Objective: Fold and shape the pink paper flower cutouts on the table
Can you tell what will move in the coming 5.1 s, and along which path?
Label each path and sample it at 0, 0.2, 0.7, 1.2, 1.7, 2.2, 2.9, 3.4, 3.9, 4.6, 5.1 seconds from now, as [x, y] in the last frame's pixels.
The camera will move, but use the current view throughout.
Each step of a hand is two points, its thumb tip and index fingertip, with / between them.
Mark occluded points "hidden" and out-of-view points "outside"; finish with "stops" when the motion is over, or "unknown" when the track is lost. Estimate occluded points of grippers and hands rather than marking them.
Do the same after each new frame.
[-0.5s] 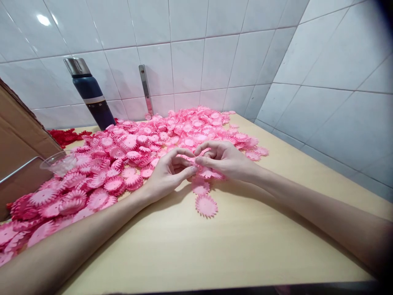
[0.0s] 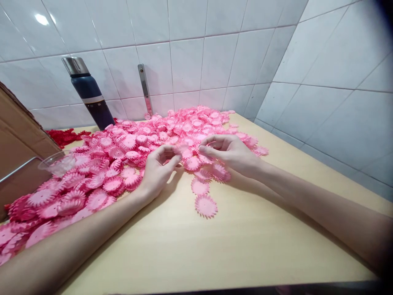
left hand: [183, 156]/[180, 153] [185, 162]/[189, 161] [198, 165]/[198, 169] [175, 145]/[175, 150] [203, 190]/[216, 180] [204, 196]/[212, 185] [205, 202]/[217, 192] [208, 206]/[219, 191] [205, 202]/[217, 192] [175, 145]/[167, 137] [174, 145]/[162, 134]
right hand: [200, 152]/[201, 153] [199, 158]/[198, 151] [196, 159]/[195, 157] [196, 160]/[196, 154] [205, 132]/[201, 138] [168, 147]/[168, 138] [175, 128]/[182, 138] [170, 147]/[168, 146] [165, 140]/[164, 141] [174, 132]/[173, 130] [198, 188]/[194, 189]

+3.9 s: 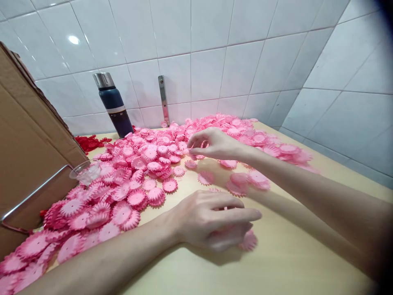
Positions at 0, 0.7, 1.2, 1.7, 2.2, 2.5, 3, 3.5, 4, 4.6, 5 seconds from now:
large pink flower cutout: [247, 240] [247, 240] [247, 240] [247, 240] [247, 240] [223, 205] [215, 163] [212, 168] [215, 171] stops
medium pink flower cutout: [231, 207] [231, 207] [228, 207] [213, 160] [204, 165] hidden hidden hidden hidden hidden hidden
left hand: [245, 231]/[265, 223] [203, 159]/[194, 150] [202, 159]/[188, 146] [218, 173]/[212, 157] [218, 173]/[215, 165] [213, 167]/[204, 152] [219, 174]/[212, 158] [220, 173]/[218, 181] [226, 183]/[221, 170] [224, 182]/[219, 164] [222, 178]/[218, 163]
right hand: [190, 152]/[188, 153] [200, 144]/[198, 142] [241, 216]/[229, 212] [228, 158]/[226, 160] [236, 173]/[237, 179] [236, 200]/[225, 203] [225, 154]/[224, 172] [226, 159]/[226, 177] [222, 171]/[223, 183] [222, 172]/[220, 179] [223, 173]/[222, 181]

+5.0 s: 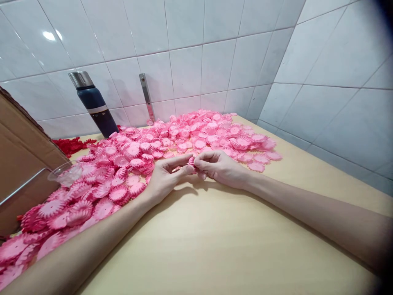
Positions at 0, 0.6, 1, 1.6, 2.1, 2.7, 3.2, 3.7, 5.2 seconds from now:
left hand: [194, 168]/[193, 156] [192, 163]/[190, 158] [190, 162]/[187, 161] [195, 166]/[194, 170] [190, 161]/[193, 167] [188, 159]/[188, 164] [191, 163]/[194, 166] [191, 163]/[193, 167] [187, 165]/[183, 163]
right hand: [195, 163]/[195, 172] [195, 164]/[196, 170] [193, 166]/[195, 172] [195, 167]/[201, 175] [197, 164]/[202, 170] [200, 164]/[206, 169] [199, 168]/[205, 172] [193, 168]/[195, 173] [197, 166]/[202, 169]

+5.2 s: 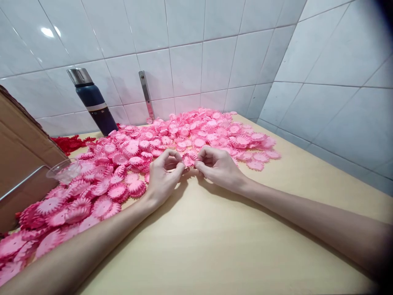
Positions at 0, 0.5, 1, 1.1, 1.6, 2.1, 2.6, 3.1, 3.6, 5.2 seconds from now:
left hand: [186, 163]/[182, 161] [193, 167]/[196, 163] [193, 165]/[185, 158] [192, 165]/[186, 160] [193, 169]/[189, 162] [194, 163]/[185, 162] [193, 161]/[183, 156] [194, 163]/[185, 157] [193, 163]/[182, 156] [146, 137]/[146, 132]
right hand: [196, 164]/[201, 167] [195, 164]/[195, 167] [195, 162]/[193, 158] [195, 160]/[195, 156] [197, 166]/[194, 165] [194, 159]/[196, 154] [192, 159]/[195, 156] [193, 162]/[196, 158] [194, 162]/[195, 159] [194, 155]/[193, 157]

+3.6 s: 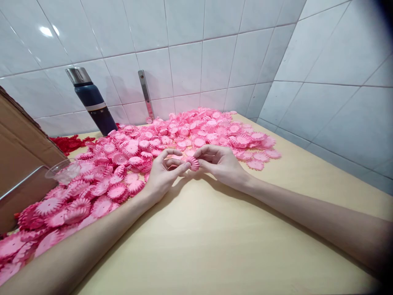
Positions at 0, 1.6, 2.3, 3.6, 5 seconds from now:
layered pink paper flower: hidden [140, 130] [191, 155] [188, 162] [186, 158]
left hand: [193, 163]/[182, 156] [145, 137]/[145, 132] [198, 160]/[195, 154] [192, 156]/[193, 157] [191, 157]/[194, 162]
right hand: [194, 162]/[195, 159] [194, 154]/[193, 157] [200, 147]/[198, 152] [200, 150]/[199, 155] [200, 152]/[199, 160]

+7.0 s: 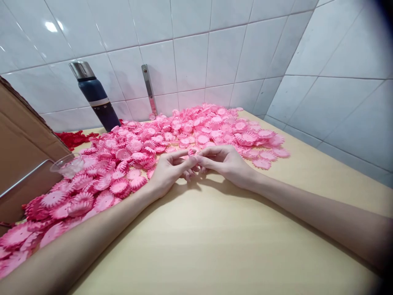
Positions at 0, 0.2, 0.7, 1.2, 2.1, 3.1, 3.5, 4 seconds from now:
layered pink paper flower: [193, 154] [193, 157] [195, 163] [196, 163] hidden hidden hidden hidden
pink paper flower: hidden hidden hidden hidden hidden [165, 125] [195, 145] [194, 152]
left hand: [198, 157]/[200, 161] [203, 162]/[202, 168] [195, 156]/[199, 168] [197, 157]/[202, 171] [149, 137]/[150, 128] [164, 132]/[167, 133] [195, 142]/[194, 140] [197, 156]/[189, 154]
right hand: [196, 163]/[194, 164] [202, 151]/[199, 162] [197, 162]/[196, 167] [198, 159]/[197, 167] [211, 139]/[202, 159] [202, 146]/[202, 158] [201, 149]/[196, 148] [197, 155]/[198, 151]

